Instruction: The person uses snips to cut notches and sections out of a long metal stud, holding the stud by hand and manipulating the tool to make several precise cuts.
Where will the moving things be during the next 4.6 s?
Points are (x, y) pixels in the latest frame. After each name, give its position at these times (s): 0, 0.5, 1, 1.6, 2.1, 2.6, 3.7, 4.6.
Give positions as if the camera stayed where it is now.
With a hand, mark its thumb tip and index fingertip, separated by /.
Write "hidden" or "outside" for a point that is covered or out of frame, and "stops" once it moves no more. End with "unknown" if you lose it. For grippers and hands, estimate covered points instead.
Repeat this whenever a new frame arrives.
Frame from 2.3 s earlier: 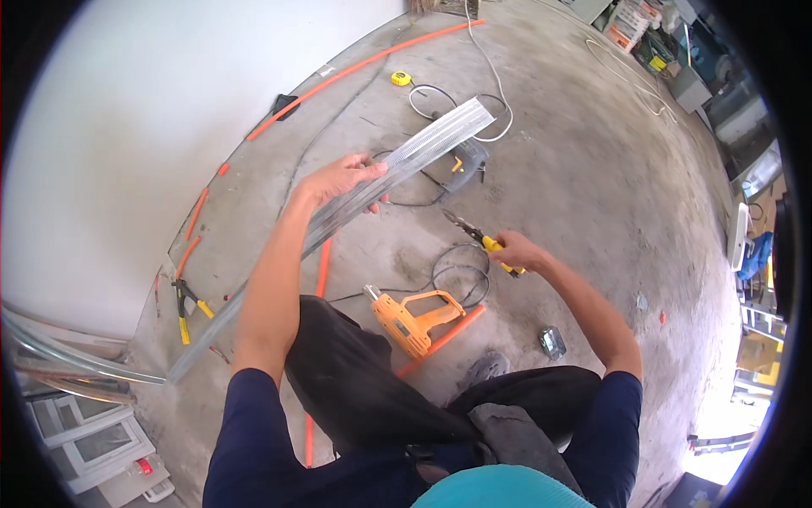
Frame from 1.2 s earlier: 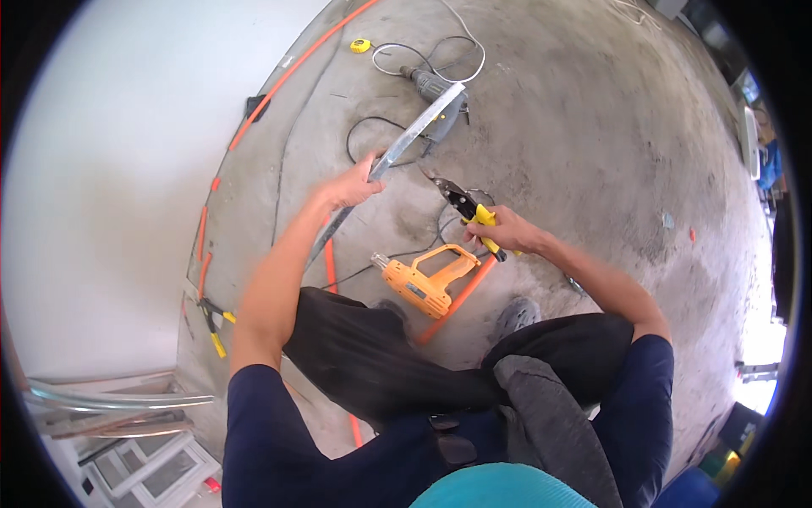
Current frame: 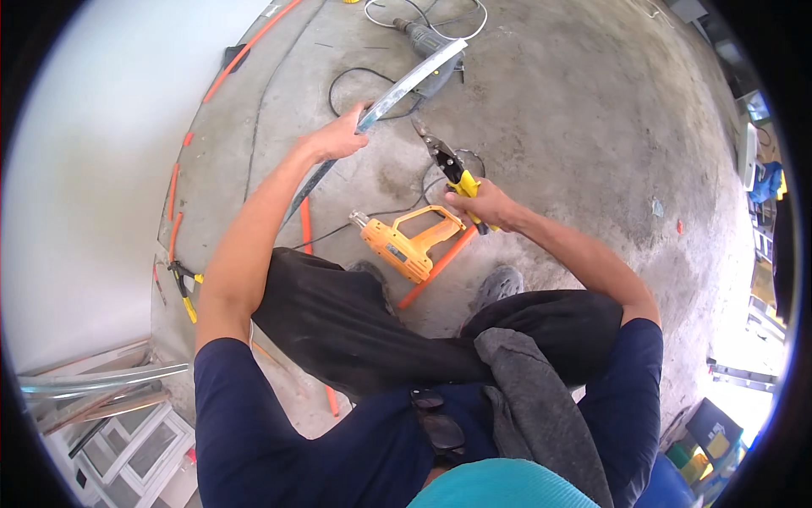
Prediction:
long silver metal stud: (364, 124) (367, 127) (373, 129) (379, 135) (379, 134) (381, 136) (373, 138) (377, 142)
yellow-handled tin snips: (453, 169) (444, 167) (438, 165) (436, 164) (438, 161) (440, 164) (435, 171) (432, 172)
left hand: (368, 138)/(371, 107) (371, 141)/(377, 117) (377, 143)/(382, 122) (379, 144)/(386, 118) (377, 143)/(382, 118) (385, 147)/(398, 128) (380, 152)/(384, 127) (383, 154)/(389, 132)
right hand: (444, 195)/(453, 205) (444, 195)/(450, 190) (440, 192)/(445, 169) (437, 188)/(451, 164) (437, 187)/(455, 171) (443, 186)/(458, 178) (439, 196)/(456, 188) (431, 195)/(451, 188)

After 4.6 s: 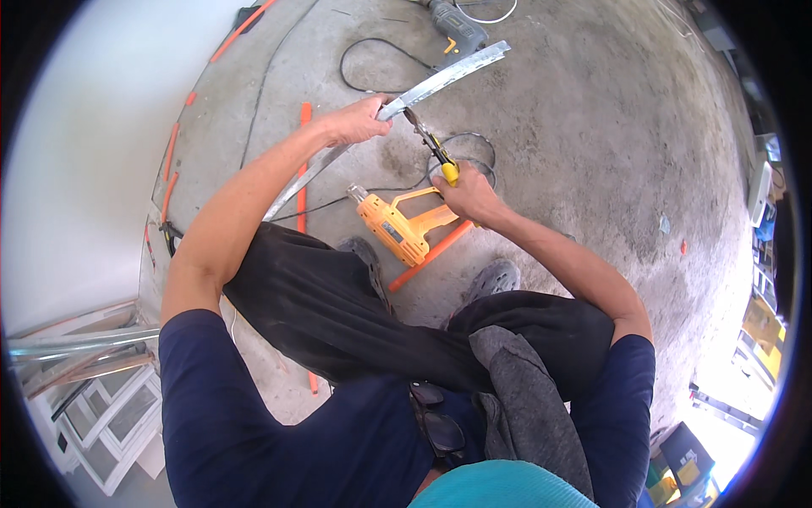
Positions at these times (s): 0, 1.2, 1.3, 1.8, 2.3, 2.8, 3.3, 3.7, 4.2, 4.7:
long silver metal stud: (384, 114) (370, 94) (366, 92) (365, 125) (338, 154) (322, 159) (347, 157) (345, 160) (342, 170) (340, 184)
yellow-handled tin snips: (439, 152) (434, 148) (448, 157) (530, 66) (501, 79) (502, 105) (459, 172) (461, 166) (464, 169) (462, 173)
left hand: (390, 127)/(399, 106) (384, 99)/(381, 95) (381, 96)/(379, 94) (394, 112)/(389, 117) (387, 119)/(381, 118) (379, 111)/(372, 107) (412, 104)/(402, 100) (416, 106)/(405, 103) (421, 112)/(407, 106) (423, 124)/(415, 117)
right hand: (436, 176)/(457, 171) (433, 174)/(450, 172) (444, 177)/(459, 177) (498, 58)/(496, 71) (480, 68)/(475, 74) (484, 113)/(482, 123) (458, 201)/(464, 192) (455, 197)/(462, 186) (454, 192)/(469, 186) (458, 194)/(471, 191)

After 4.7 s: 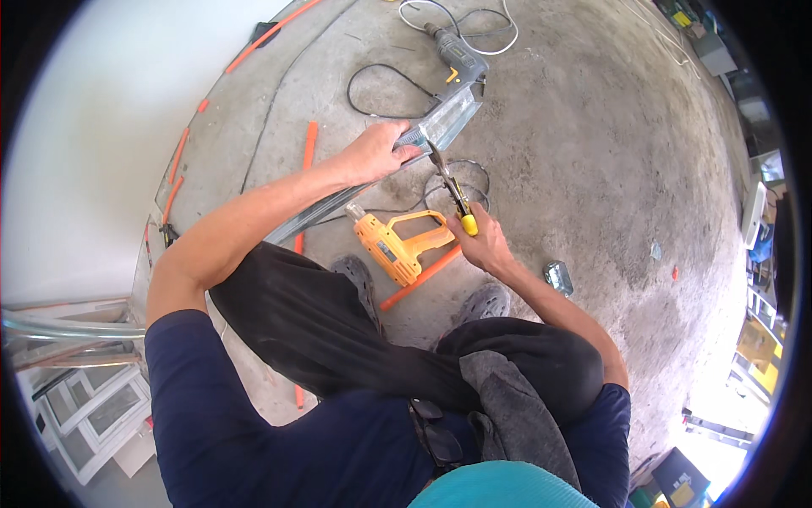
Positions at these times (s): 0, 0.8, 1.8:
left hand: (421, 147)/(414, 140) (421, 164)/(412, 158) (419, 165)/(416, 166)
right hand: (451, 216)/(465, 214) (446, 219)/(460, 215) (435, 220)/(450, 216)

